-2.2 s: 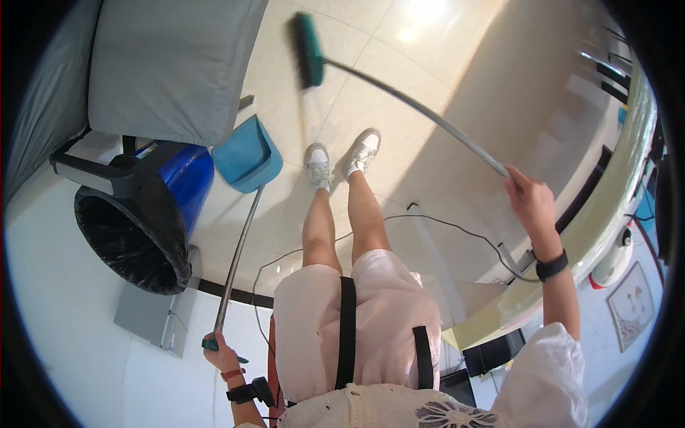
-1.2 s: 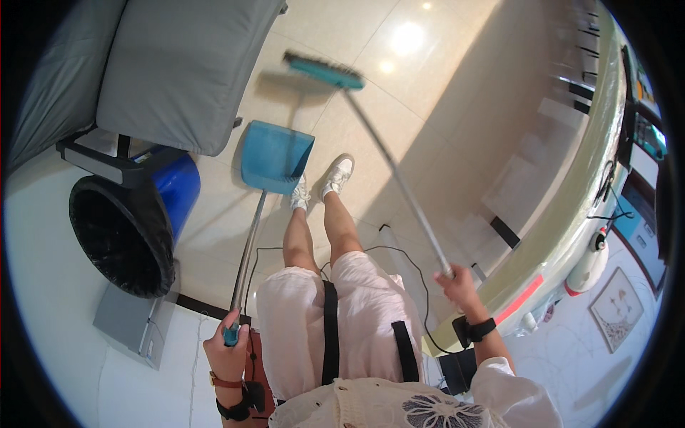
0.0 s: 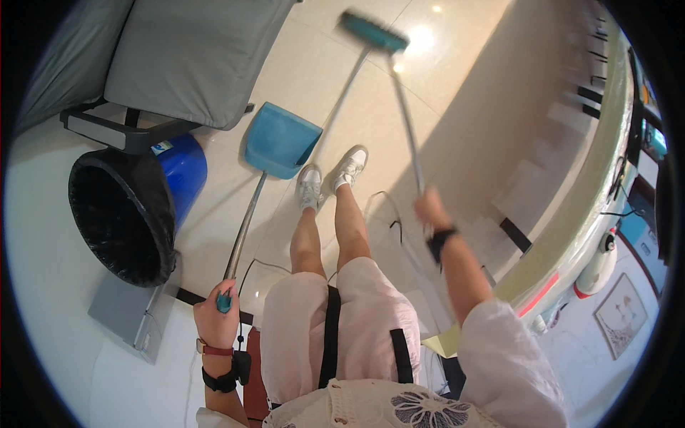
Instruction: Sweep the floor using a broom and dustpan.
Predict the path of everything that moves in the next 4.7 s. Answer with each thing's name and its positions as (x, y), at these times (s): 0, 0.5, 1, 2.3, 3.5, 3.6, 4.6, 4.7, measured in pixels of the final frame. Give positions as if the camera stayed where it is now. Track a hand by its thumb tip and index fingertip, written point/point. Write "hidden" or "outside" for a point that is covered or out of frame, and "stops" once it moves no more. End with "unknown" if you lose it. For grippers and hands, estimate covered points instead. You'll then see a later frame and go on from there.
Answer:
teal broom with metal handle: (377, 35) (353, 24) (291, 168) (369, 91) (294, 122) (287, 115) (289, 114) (275, 155)
blue dustpan with long metal handle: (280, 141) (257, 166) (232, 203) (230, 237) (217, 248) (218, 249) (225, 242) (225, 241)
left hand: (230, 293)/(228, 287) (234, 317)/(231, 310) (226, 318)/(223, 312) (223, 334)/(220, 329) (214, 333)/(212, 330) stops
right hand: (410, 200)/(412, 204) (418, 197)/(424, 202) (412, 292)/(414, 292) (404, 237)/(408, 245) (471, 214)/(471, 208) (467, 210)/(467, 204) (394, 257)/(399, 260) (380, 282)/(390, 286)

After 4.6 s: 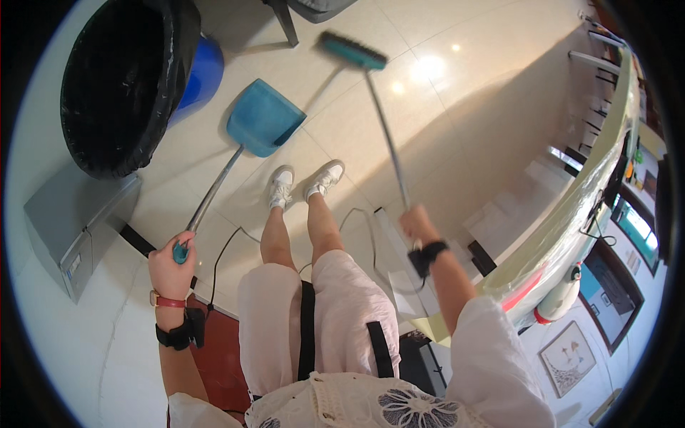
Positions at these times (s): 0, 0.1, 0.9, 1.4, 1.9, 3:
teal broom with metal handle: (355, 53) (329, 79) (284, 132) (473, 169) (320, 150) (402, 132)
blue dustpan with long metal handle: (263, 119) (260, 122) (273, 142) (287, 151) (285, 166) (230, 212)
left hand: (189, 239)/(187, 232) (185, 245)/(183, 237) (181, 242)/(182, 236) (181, 251)/(183, 243) (173, 254)/(174, 246) (163, 303)/(161, 298)
right hand: (405, 224)/(410, 228) (390, 243)/(399, 250) (346, 288)/(352, 292) (420, 240)/(418, 252) (340, 314)/(345, 320) (360, 242)/(358, 251)

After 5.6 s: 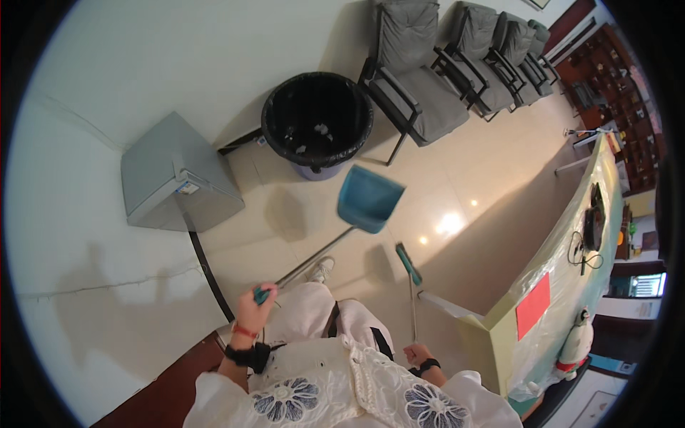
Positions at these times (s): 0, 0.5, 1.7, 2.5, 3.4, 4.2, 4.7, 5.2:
teal broom with metal handle: (409, 265) (401, 321) (384, 295) (391, 224) (412, 186) (389, 186) (323, 244) (321, 211)
blue dustpan with long metal handle: (369, 200) (388, 93) (394, 127) (341, 211) (322, 211) (310, 217) (298, 230) (278, 241)
left hand: (277, 287)/(276, 284) (285, 278)/(284, 285) (211, 293)/(222, 283) (292, 276)/(292, 273) (274, 264)/(275, 260) (277, 287)/(278, 283) (278, 296)/(278, 292) (268, 313)/(269, 311)
right hand: (407, 348)/(412, 351) (409, 375)/(410, 376) (398, 373)/(400, 376) (401, 333)/(400, 338) (423, 288)/(421, 288) (411, 284)/(411, 287) (396, 333)/(393, 332) (384, 317)/(386, 316)

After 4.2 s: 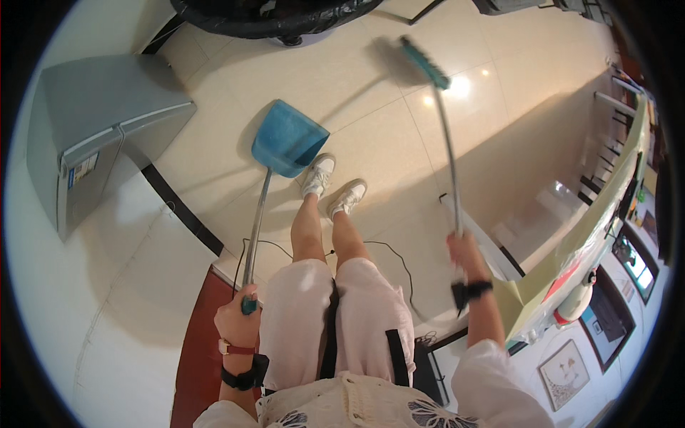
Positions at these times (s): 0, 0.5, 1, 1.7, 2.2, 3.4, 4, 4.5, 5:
teal broom with metal handle: (427, 65) (318, 153) (309, 100) (192, 63) (195, 100) (267, 170) (208, 78) (230, 161) (264, 205)
blue dustpan with long metal handle: (288, 140) (268, 172) (240, 193) (209, 205) (207, 208) (215, 230) (224, 244) (224, 262) (228, 270)
left hand: (256, 292)/(256, 284) (262, 297)/(261, 290) (256, 313)/(256, 309) (256, 316)/(253, 310) (269, 317)/(263, 309) (273, 319)/(268, 313) (279, 336)/(275, 331) (279, 338)/(275, 333) (271, 338)/(268, 334)
right hand: (453, 236)/(453, 241) (424, 290)/(419, 286) (408, 259)/(411, 258) (321, 146)/(327, 151) (339, 188)/(345, 192) (424, 239)/(428, 241) (353, 153)/(358, 155) (401, 244)/(398, 239) (408, 275)/(409, 275)

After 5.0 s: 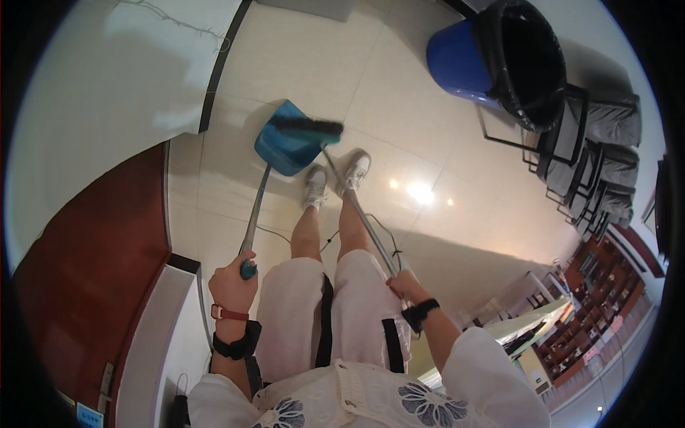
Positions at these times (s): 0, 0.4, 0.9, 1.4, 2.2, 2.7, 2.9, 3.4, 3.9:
teal broom with metal handle: (310, 132) (306, 75) (254, 104) (203, 232) (222, 168) (221, 78) (239, 50) (254, 55) (224, 25)
blue dustpan with long metal handle: (286, 143) (257, 151) (220, 228) (239, 263) (227, 245) (218, 229) (211, 214) (211, 181) (214, 154)
left hand: (251, 260)/(251, 253) (250, 286)/(248, 278) (250, 335)/(248, 331) (275, 354)/(273, 352) (265, 339)/(267, 337) (228, 330)/(235, 337) (218, 321)/(228, 330) (214, 301)/(217, 300) (205, 292)/(205, 289)
right hand: (391, 280)/(389, 281) (420, 268)/(411, 266) (452, 152)/(474, 152) (268, 172)/(273, 163) (334, 81)/(350, 66) (374, 17)/(404, 19) (404, 64)/(422, 74) (391, 142)/(398, 147) (345, 86)/(356, 101)

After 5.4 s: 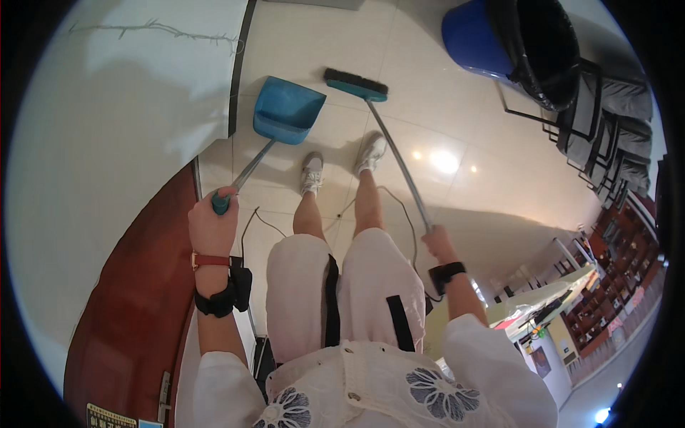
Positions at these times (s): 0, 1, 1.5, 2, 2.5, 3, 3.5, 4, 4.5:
teal broom with metal handle: (358, 87) (340, 24) (290, 115) (307, 101) (402, 99) (302, 156) (457, 182) (345, 159) (372, 168)
blue dustpan with long metal handle: (287, 111) (275, 128) (255, 145) (247, 155) (266, 156) (272, 165) (308, 174) (304, 178) (287, 200)
left hand: (233, 197)/(231, 192) (233, 237)/(231, 231) (228, 243)/(226, 236) (214, 265)/(213, 259) (227, 276)/(226, 270) (223, 276)/(223, 271) (206, 253)/(205, 247) (202, 265)/(201, 260) (196, 274)/(195, 269)
right hand: (427, 232)/(428, 232) (421, 161)/(427, 160) (413, 232)/(424, 235) (377, 239)/(381, 244) (406, 163)/(412, 173) (394, 275)/(403, 282) (402, 251)/(401, 262) (364, 291)/(367, 296) (337, 276)/(337, 287)

